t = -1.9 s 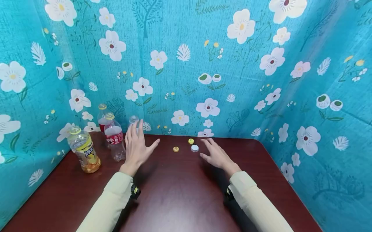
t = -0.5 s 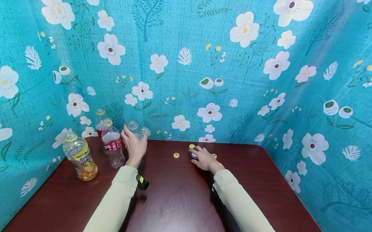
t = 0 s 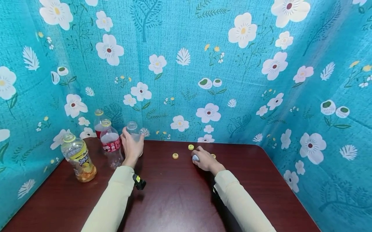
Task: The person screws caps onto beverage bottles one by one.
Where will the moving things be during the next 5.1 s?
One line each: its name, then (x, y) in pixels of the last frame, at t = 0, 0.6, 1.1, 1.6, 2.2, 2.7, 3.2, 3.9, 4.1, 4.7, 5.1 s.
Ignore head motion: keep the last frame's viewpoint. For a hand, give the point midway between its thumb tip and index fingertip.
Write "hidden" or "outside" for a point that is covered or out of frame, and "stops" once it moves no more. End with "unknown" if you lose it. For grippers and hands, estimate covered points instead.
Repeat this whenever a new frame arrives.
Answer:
clear bottle with white label: (135, 139) (138, 140) (141, 142) (143, 145) (146, 151) (149, 153) (154, 156) (163, 162) (166, 163) (172, 165) (175, 166)
white bottle cap: (195, 157) (197, 159) (199, 159) (202, 157) (202, 159) (199, 161) (198, 156) (192, 151) (190, 151) (186, 147) (187, 150)
left hand: (137, 130) (140, 131) (144, 132) (145, 134) (152, 139) (155, 143) (162, 146) (173, 152) (176, 154) (183, 157) (186, 159)
right hand: (195, 159) (197, 161) (199, 160) (201, 159) (202, 161) (199, 163) (198, 157) (193, 153) (190, 152) stops

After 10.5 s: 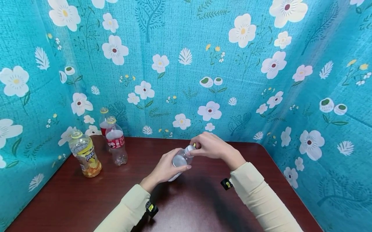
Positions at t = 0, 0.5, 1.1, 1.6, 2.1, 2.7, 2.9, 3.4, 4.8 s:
right hand: (193, 153) (192, 145) (191, 153) (192, 150) (191, 153) (190, 154) (190, 154) (190, 153) (187, 151)

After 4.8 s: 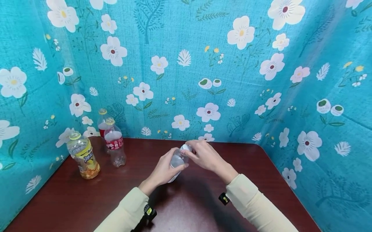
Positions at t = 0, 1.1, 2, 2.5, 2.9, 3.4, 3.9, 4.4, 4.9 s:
clear bottle with white label: (177, 164) (161, 144) (154, 134) (152, 133) stops
white bottle cap: (185, 149) (165, 128) (152, 119) stops
left hand: (188, 157) (167, 136) (157, 126) (154, 124) (152, 124) (151, 129) (128, 129) (116, 127) (115, 127)
right hand: (186, 152) (205, 147) (213, 154) (213, 153) (214, 153) (212, 154) (212, 157) stops

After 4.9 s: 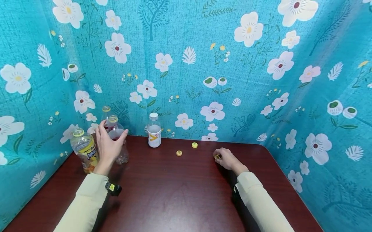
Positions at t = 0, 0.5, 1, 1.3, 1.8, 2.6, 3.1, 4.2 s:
empty cola bottle with red label: (118, 140) (118, 140) (122, 140) (127, 140) (135, 144) (140, 144) (149, 144) (158, 148)
yellow bottle cap: (217, 157) (217, 156) (216, 155) (214, 154) (211, 153) (208, 152) (208, 150) (209, 142)
left hand: (118, 125) (119, 126) (126, 128) (132, 128) (141, 132) (148, 132) (156, 133) (169, 139)
right hand: (218, 159) (219, 158) (217, 156) (216, 155) (213, 154) (209, 154) (210, 152) (209, 144)

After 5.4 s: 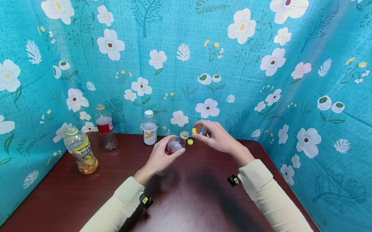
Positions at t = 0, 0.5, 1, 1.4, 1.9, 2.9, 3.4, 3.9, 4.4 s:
empty cola bottle with red label: (173, 151) (177, 153) (179, 153) stops
yellow bottle cap: (195, 131) (191, 135) (193, 136) stops
left hand: (184, 144) (189, 146) (192, 147) stops
right hand: (196, 133) (194, 138) (195, 139) (194, 135) (197, 137) (198, 139) (195, 137) (200, 140) (196, 138)

